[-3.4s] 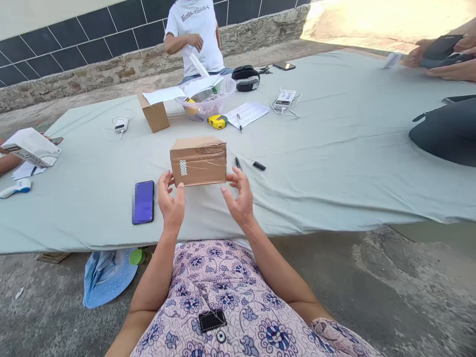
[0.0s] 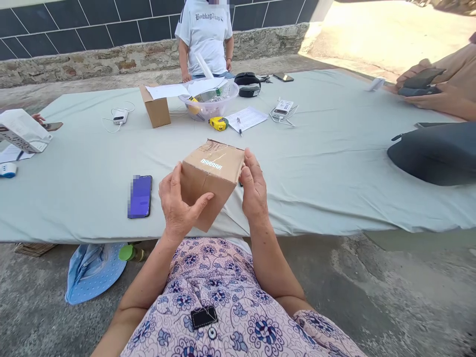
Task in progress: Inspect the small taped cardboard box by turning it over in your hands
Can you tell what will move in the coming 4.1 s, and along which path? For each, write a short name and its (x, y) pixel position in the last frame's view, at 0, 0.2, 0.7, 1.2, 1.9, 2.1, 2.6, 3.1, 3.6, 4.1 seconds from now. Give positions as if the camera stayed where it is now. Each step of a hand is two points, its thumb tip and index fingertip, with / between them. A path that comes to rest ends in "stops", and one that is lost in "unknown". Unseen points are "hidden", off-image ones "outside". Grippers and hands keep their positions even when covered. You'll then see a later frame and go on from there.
small taped cardboard box: (211, 181) (214, 182) (216, 183) (219, 182) (203, 173) (193, 169) (179, 166) (202, 157) (204, 158) (206, 166)
left hand: (211, 193)/(180, 163) (214, 194)/(187, 168) (215, 186)/(194, 181) (199, 178)/(194, 175) (188, 178)/(190, 163) unknown
right hand: (244, 171)/(243, 148) (243, 181)/(237, 154) (225, 181)/(232, 168) (250, 167)/(236, 145) (227, 173)/(220, 152) (219, 182)/(212, 163) (212, 196)/(206, 173) (235, 180)/(221, 169) (230, 180)/(222, 171) (209, 187)/(218, 184)

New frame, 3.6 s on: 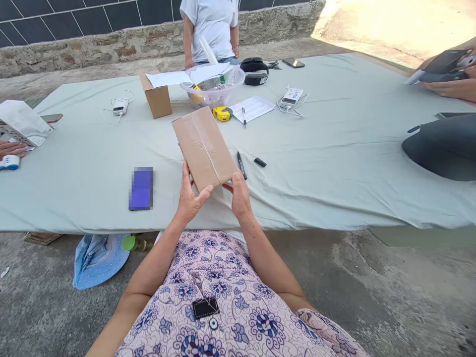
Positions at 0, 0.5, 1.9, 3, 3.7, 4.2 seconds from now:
small taped cardboard box: (205, 150) (207, 159) (201, 163) (211, 166) (220, 170) (218, 178)
left hand: (211, 186)/(186, 157) (203, 181)/(191, 159) (180, 171)/(182, 157) (212, 189)/(185, 159) (216, 193)/(193, 159) (220, 188)/(178, 147)
right hand: (233, 173)/(224, 164) (211, 181)/(220, 177) (230, 198)/(226, 161) (214, 186)/(234, 154) (264, 170)/(249, 156) (261, 171)/(244, 159)

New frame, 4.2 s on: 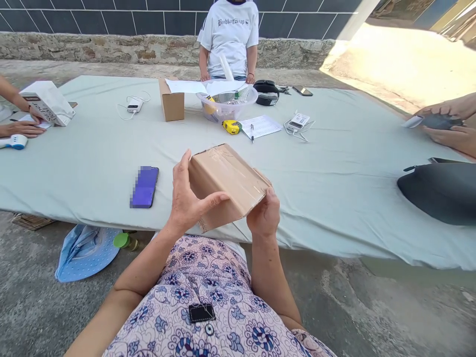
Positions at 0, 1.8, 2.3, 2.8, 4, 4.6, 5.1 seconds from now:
small taped cardboard box: (226, 185) (210, 180) (194, 168) (205, 175) (210, 182) (236, 188) (238, 181)
right hand: (269, 184)/(253, 171) (243, 180)/(231, 169) (230, 192)/(223, 175) (213, 198)/(239, 166) (251, 185)/(240, 181) (290, 188)/(262, 170) (287, 181)/(261, 168)

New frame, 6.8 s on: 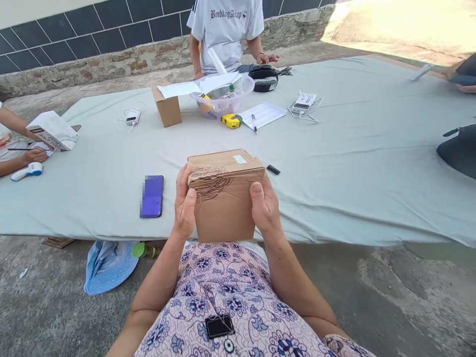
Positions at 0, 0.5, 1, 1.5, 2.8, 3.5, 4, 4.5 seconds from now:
small taped cardboard box: (225, 195) (224, 194) (223, 195) (235, 198) (238, 200) (204, 186) (218, 190) (213, 189)
black marker pen: (255, 170) (255, 170) (255, 170) (255, 170) (255, 170) (255, 170) (255, 170) (318, 191)
left hand: (191, 193)/(190, 166) (189, 192)/(185, 166) (191, 198)/(187, 166) (207, 207)/(195, 175) (219, 204)/(206, 170) (199, 197)/(160, 164) (224, 208)/(177, 164) (225, 203)/(176, 164)
right hand: (254, 182)/(249, 157) (262, 182)/(244, 163) (260, 185)/(245, 163) (278, 187)/(254, 172) (278, 186)/(255, 177) (257, 177)/(258, 175) (261, 181)/(253, 176) (313, 207)/(316, 196)

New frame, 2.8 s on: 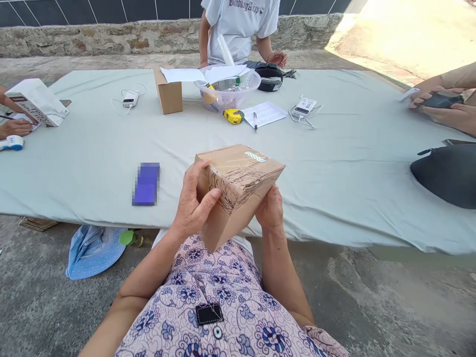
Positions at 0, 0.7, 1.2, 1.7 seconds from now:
small taped cardboard box: (237, 193) (204, 176) (218, 181) (213, 180)
black marker pen: hidden (253, 166) (253, 166) (323, 188)
left hand: (220, 194)/(210, 159) (198, 187)/(160, 149) (222, 199)/(179, 150) (223, 195)/(178, 150)
right hand: (275, 183)/(252, 173) (254, 173)/(254, 171) (256, 178)/(249, 172) (315, 203)/(319, 193)

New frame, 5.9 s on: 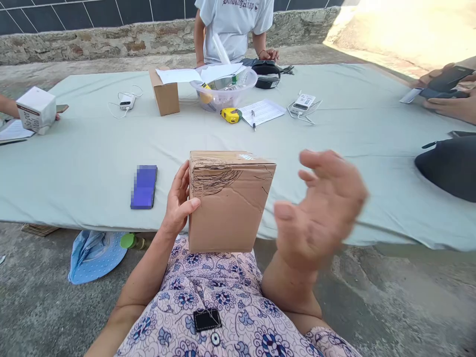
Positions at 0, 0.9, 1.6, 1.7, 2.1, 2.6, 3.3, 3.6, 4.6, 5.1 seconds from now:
small taped cardboard box: (228, 201) (224, 193) (221, 192) (216, 191) (204, 183) (206, 182) (207, 183) (207, 185) (204, 185) (209, 174)
black marker pen: hidden hidden hidden hidden (242, 163) (249, 165) (190, 203) (203, 210) (247, 164) (246, 159)
left hand: (197, 201)/(188, 161) (209, 211)/(187, 165) (203, 203)/(184, 162) (194, 198)/(178, 161) (179, 187)/(169, 154) (180, 188)/(170, 155) (181, 190)/(170, 158) (181, 192)/(170, 158) (179, 190)/(170, 159) (183, 173)/(179, 144)
right hand: (263, 200)/(300, 151) (218, 185)/(272, 136) (221, 181)/(275, 135) (228, 180)/(272, 137) (248, 166)/(242, 161) (250, 175)/(244, 167) (196, 254)/(179, 205) (228, 255)/(194, 212) (241, 171)/(240, 166) (239, 176)/(248, 152)

